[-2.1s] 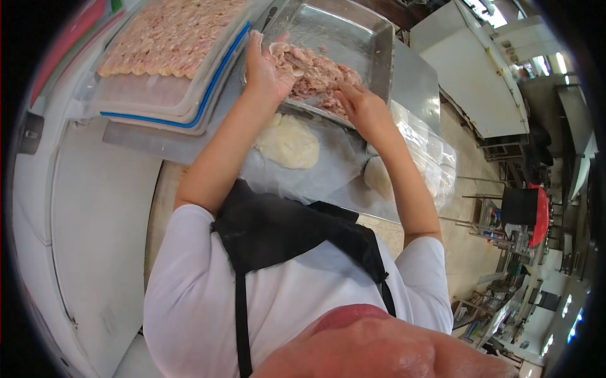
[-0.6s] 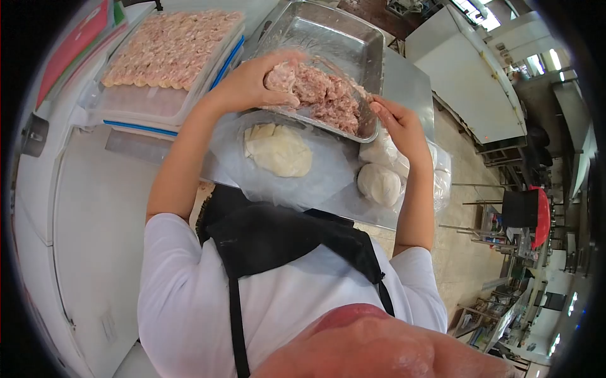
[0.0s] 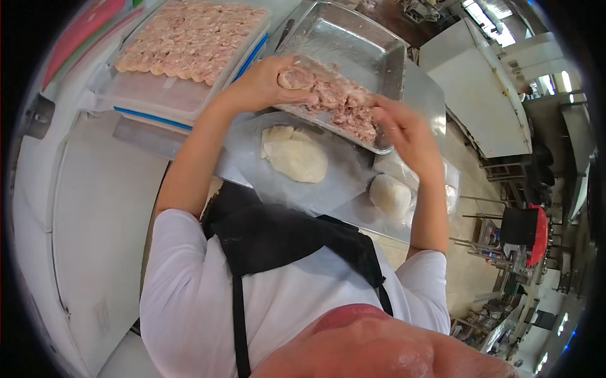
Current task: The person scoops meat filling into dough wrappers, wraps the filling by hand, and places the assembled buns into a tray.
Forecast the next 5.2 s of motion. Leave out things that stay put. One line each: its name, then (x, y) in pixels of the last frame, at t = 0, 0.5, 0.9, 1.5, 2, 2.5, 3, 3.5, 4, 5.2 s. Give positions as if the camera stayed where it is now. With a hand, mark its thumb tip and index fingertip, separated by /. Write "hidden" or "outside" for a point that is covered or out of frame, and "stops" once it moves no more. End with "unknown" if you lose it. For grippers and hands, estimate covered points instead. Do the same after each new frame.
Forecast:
wooden filling spatula: (347, 86) (345, 84) (351, 85) (347, 87) (347, 128) (363, 114) (326, 119) (310, 111) (338, 79) (339, 95)
dumpling wrapper with meat filling: (294, 78) (188, 84) (205, 81) stops
dumpling wrapper with meat filling: hidden hidden hidden hidden hidden (289, 139) (284, 136) (280, 141) (318, 74) (302, 65)
left hand: (306, 95)/(299, 65) (190, 96)/(182, 65) (200, 94)/(210, 54) (176, 76)/(180, 43) (292, 157)/(297, 148) (284, 139)/(287, 134) (279, 137)/(283, 125) (276, 149)/(289, 139) (293, 43)/(324, 46) (318, 91)/(325, 70)
right hand: (378, 113)/(376, 99) (359, 110)/(348, 112) (363, 109)/(351, 110) (359, 117)/(357, 108) (367, 136)/(372, 136) (384, 119)/(390, 119) (342, 127)/(345, 130) (320, 114)/(330, 115) (344, 98)/(338, 96) (358, 115)/(349, 115)

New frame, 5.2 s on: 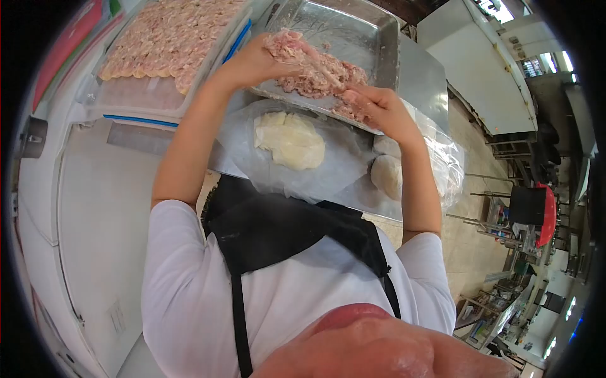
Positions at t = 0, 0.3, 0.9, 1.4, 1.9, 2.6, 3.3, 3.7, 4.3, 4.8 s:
wooden filling spatula: (327, 76) (341, 84) (355, 78) (340, 66) (342, 64) (339, 66) (344, 63) (366, 82) (333, 110) (342, 95)
dumpling wrapper with meat filling: (285, 48) (302, 70) (291, 61) (285, 58) (154, 54) (172, 94) (176, 98) stops
dumpling wrapper with meat filling: hidden hidden hidden hidden hidden hidden hidden hidden (296, 127) (281, 119)
left hand: (303, 73)/(309, 50) (310, 91)/(307, 71) (305, 78)/(308, 51) (300, 71)/(295, 45) (161, 78)/(151, 53) (161, 97)/(172, 53) (144, 76)/(147, 46) (207, 96)/(218, 69) (286, 124)/(290, 119) (271, 109)/(275, 107)
right hand: (349, 95)/(340, 95) (359, 95)/(356, 85) (381, 100)/(376, 91) (374, 88)/(372, 75) (358, 91)/(350, 91) (358, 93)/(352, 88) (358, 94)/(354, 89) (395, 87)/(396, 86) (349, 107)/(353, 108) (367, 95)/(366, 94)

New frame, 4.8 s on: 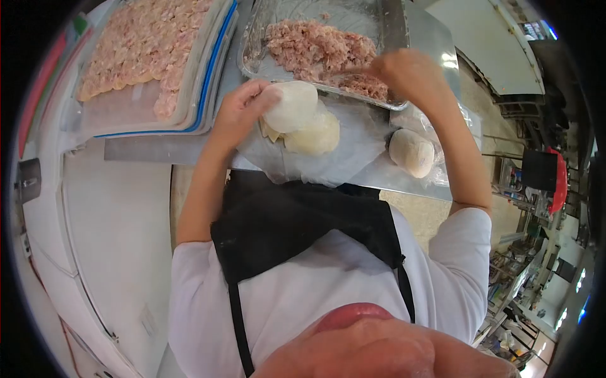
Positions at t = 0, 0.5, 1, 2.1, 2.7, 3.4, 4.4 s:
wooden filling spatula: (352, 71) (317, 82) (332, 46) (336, 67) (353, 60) (338, 53) (361, 71)
dumpling wrapper with meat filling: (290, 106) (287, 121) (306, 29) (284, 48) (285, 43) (303, 46) (315, 59)
left hand: (276, 97)/(280, 93) (278, 115)/(289, 104) (265, 13)/(303, 4) (305, 71)/(317, 35) (303, 61)/(291, 31) (314, 61)/(303, 37) (339, 87)/(332, 50)
right hand: (381, 70)/(379, 68) (328, 86)/(340, 82) (347, 68)/(340, 65) (375, 99)/(371, 91) (386, 77)/(385, 68) (366, 74)/(364, 59) (404, 99)/(399, 83)

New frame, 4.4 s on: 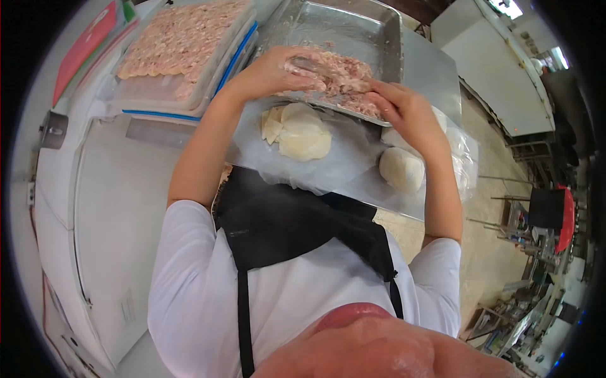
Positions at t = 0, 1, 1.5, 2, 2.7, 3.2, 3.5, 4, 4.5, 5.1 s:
wooden filling spatula: (336, 76) (351, 73) (352, 75) (337, 99) (342, 93) (336, 99) (287, 89) (330, 62) (325, 60) (320, 45)
dumpling wrapper with meat filling: (303, 68) (178, 70) (179, 79) stops
dumpling wrapper with meat filling: hidden hidden hidden (293, 128) (280, 54) (268, 42) (268, 42) (268, 42) (292, 52) (279, 37)
left hand: (318, 90)/(318, 62) (177, 80)/(176, 40) (157, 74)/(154, 49) (288, 126)/(297, 115) (267, 48)/(272, 47) (261, 36)/(264, 34) (257, 40)/(258, 36) (254, 30)/(267, 25) (256, 33)/(290, 33) (287, 40)/(283, 16)
right hand: (374, 98)/(372, 87) (371, 96)/(367, 90) (377, 94)/(374, 86) (360, 105)/(366, 107) (373, 93)/(378, 95) (361, 102)/(363, 104) (301, 94)/(306, 95) (346, 69)/(343, 75) (346, 80)/(348, 71) (348, 64)/(343, 68)

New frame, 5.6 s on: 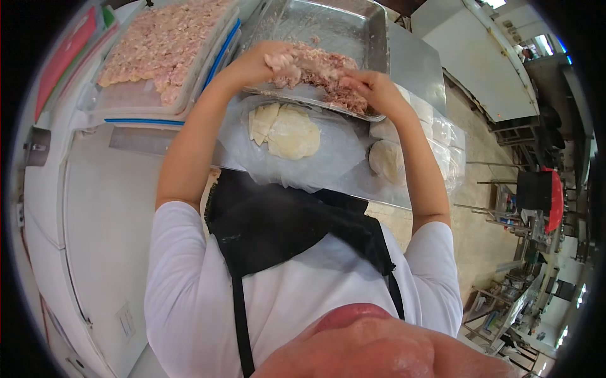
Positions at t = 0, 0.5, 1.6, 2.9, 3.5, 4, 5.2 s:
wooden filling spatula: (327, 70) (340, 52) (316, 67) (325, 57) (322, 60) (320, 60) (196, 40)
dumpling wrapper with meat filling: (281, 64) (281, 50) (280, 57) (147, 52) (154, 90) (156, 95) (156, 95)
left hand: (293, 72)/(293, 53) (296, 61)/(296, 26) (295, 76)/(296, 58) (152, 74)/(143, 48) (156, 96)/(154, 58) (138, 96)/(147, 61) (121, 82)/(122, 56)
right hand: (346, 81)/(343, 73) (368, 76)/(366, 71) (350, 85)/(352, 73) (347, 81)/(339, 79) (346, 85)/(337, 87) (346, 87)/(338, 90) (247, 28)/(237, 21)

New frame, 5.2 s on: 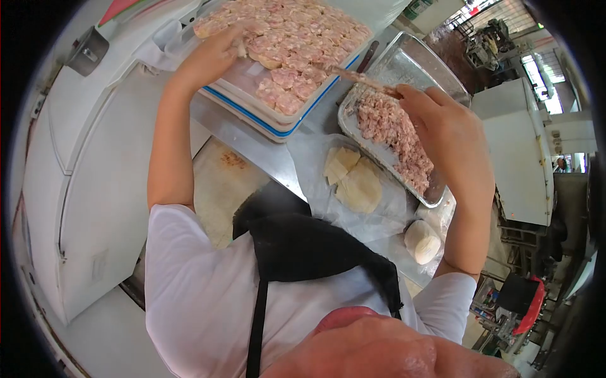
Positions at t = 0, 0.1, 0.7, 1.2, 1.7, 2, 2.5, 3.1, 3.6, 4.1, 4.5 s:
wooden filling spatula: (365, 81) (360, 77) (420, 132) (412, 178) (425, 161) (427, 165) (396, 166) (411, 133) (429, 158) (429, 151) (415, 140)
dumpling wrapper with meat filling: hidden hidden hidden (378, 192) (376, 192) (372, 155) (340, 140) (392, 131) (398, 124) (412, 137) (395, 122)
left hand: (233, 48)/(245, 20) (219, 42)/(230, 14) (222, 43)/(230, 19) (361, 191)/(374, 184) (365, 195)/(369, 186) (358, 142)/(366, 138) (333, 135)/(338, 132) (386, 96)/(404, 104) (382, 82)/(403, 100) (415, 152)/(433, 113) (400, 142)/(400, 124)
right hand: (419, 113)/(412, 97) (416, 108)/(408, 90) (457, 159)/(454, 152) (427, 189)/(428, 189) (445, 176)/(447, 179) (442, 186)/(443, 187) (406, 179)/(410, 182) (420, 157)/(411, 154) (441, 188)/(445, 172) (448, 186)/(445, 175) (430, 170)/(434, 156)

